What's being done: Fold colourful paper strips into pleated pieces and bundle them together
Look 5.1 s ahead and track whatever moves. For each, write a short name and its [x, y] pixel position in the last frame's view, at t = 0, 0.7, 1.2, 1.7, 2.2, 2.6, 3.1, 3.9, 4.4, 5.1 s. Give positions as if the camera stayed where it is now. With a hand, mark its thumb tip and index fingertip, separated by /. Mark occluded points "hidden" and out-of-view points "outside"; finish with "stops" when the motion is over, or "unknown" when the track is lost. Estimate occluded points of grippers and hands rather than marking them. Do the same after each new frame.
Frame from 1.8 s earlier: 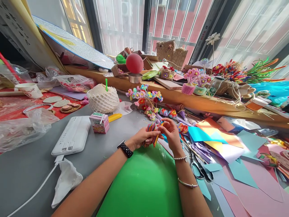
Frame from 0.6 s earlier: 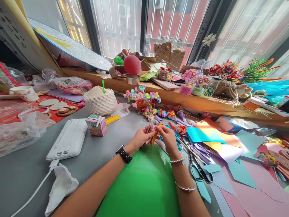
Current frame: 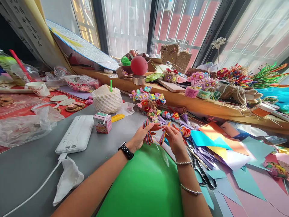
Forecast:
bundle of multicoloured folded paper strips: [163, 136] [157, 135] [155, 140] [156, 137] [155, 138] [156, 138] [156, 138] [157, 138] [157, 140] [160, 143]
small bunch of multicoloured folded paper strips: [148, 132] [145, 131] [145, 129] [146, 129] [147, 129] [147, 130] [147, 130] [147, 130] [148, 132] [149, 142]
left hand: [154, 124]/[160, 124] [150, 120]/[156, 123] [156, 126]/[157, 130] [157, 127]/[157, 133] [158, 128]/[153, 134] [158, 128]/[154, 134] [158, 129]/[154, 135] [159, 131]/[154, 136] [159, 131]/[154, 138] [162, 144]/[165, 149]
right hand: [166, 128]/[164, 129] [157, 132]/[155, 136] [155, 136]/[153, 139] [160, 131]/[157, 132] [158, 131]/[158, 132] [160, 131]/[159, 133] [160, 132]/[158, 134] [159, 133]/[161, 136] [159, 133]/[156, 131] [164, 136]/[161, 133]

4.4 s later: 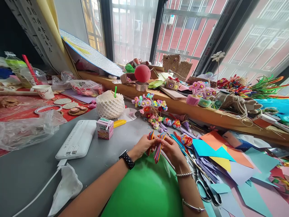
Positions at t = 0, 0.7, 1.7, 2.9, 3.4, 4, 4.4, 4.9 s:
bundle of multicoloured folded paper strips: [159, 148] [162, 152] [163, 144] [161, 148] [166, 144] [164, 145] stops
small bunch of multicoloured folded paper strips: [150, 140] [152, 151] [153, 146] [151, 150] [152, 145] [154, 141] [153, 141] [156, 137]
left hand: [162, 139]/[156, 145] [165, 153]/[167, 158] [165, 144]/[159, 153] [165, 146]/[164, 155] [159, 137]/[161, 137] [158, 135]/[162, 133] [158, 134]/[160, 135] [159, 135]/[164, 137]
right hand: [162, 141]/[159, 139] [167, 144]/[164, 142] [165, 138]/[162, 138] [165, 140]/[164, 140] [172, 136]/[171, 136] [171, 137]/[170, 136] [171, 136]/[170, 136] [169, 137]/[168, 137]

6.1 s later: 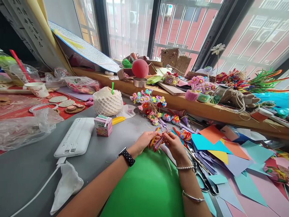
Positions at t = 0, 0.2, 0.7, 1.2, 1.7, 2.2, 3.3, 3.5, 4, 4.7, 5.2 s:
bundle of multicoloured folded paper strips: [159, 141] [158, 141] [158, 141] [160, 135] [159, 139] [158, 139] [162, 134] [162, 134] [162, 138] [159, 144] [163, 141]
left hand: [159, 132]/[162, 136] [162, 135]/[164, 139] [164, 137]/[164, 140] [162, 136]/[165, 137] [160, 132]/[162, 134] [162, 136]/[165, 135] [163, 143]/[166, 133] [162, 141]/[164, 132] [163, 134]/[163, 144] [166, 138]/[165, 145] [165, 140]/[162, 150]

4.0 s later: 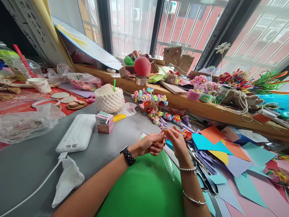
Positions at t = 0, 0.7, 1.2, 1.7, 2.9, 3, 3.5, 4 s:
bundle of multicoloured folded paper strips: [163, 136] [159, 142] [163, 140] [166, 137] [153, 128] [151, 128] [153, 126] [154, 127]
left hand: [164, 133]/[164, 143] [167, 137]/[166, 144] [166, 139]/[163, 148] [165, 135]/[167, 132] [157, 124]/[161, 129] [156, 123]/[158, 128] [157, 123]/[162, 130] [157, 126]/[162, 127]
right hand: [167, 130]/[162, 131] [167, 131]/[165, 129] [165, 132]/[163, 135] [171, 129]/[173, 137] [161, 132]/[160, 131] [165, 130]/[165, 129] [154, 135]/[155, 130] [155, 136]/[153, 132]

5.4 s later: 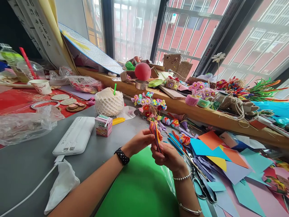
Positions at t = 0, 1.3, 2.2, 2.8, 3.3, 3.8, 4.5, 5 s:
bundle of multicoloured folded paper strips: [156, 135] [151, 131] [150, 134] [155, 132] [152, 128] [151, 130] [154, 127] [153, 131]
left hand: [155, 137]/[160, 134] [153, 127]/[157, 133] [153, 126]/[157, 135] [157, 134]/[160, 133] [154, 127]/[156, 125] [153, 130]/[154, 130] [157, 131]/[157, 130] [156, 132]/[156, 132]
right hand: [159, 144]/[156, 150] [150, 139]/[150, 131] unknown

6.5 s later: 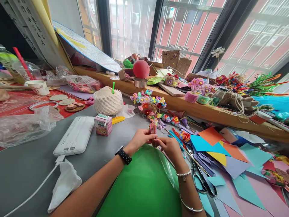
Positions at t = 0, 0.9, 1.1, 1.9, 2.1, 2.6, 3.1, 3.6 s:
bundle of multicoloured folded paper strips: [154, 134] [160, 142] [161, 141] [163, 142] [163, 141] [166, 139] [167, 139] [168, 137]
left hand: [159, 136]/[158, 136] [165, 140]/[165, 146] [166, 138]/[167, 146] [165, 144]/[162, 151] [164, 144]/[160, 151] [166, 146]/[159, 153] [166, 146]/[158, 152] [165, 142]/[158, 150]
right hand: [156, 140]/[156, 144] [164, 135]/[160, 136] [165, 133]/[160, 135] [164, 134]/[163, 139] [163, 134]/[162, 138] [161, 135]/[161, 142] [166, 140]/[161, 138] [165, 134]/[161, 140]

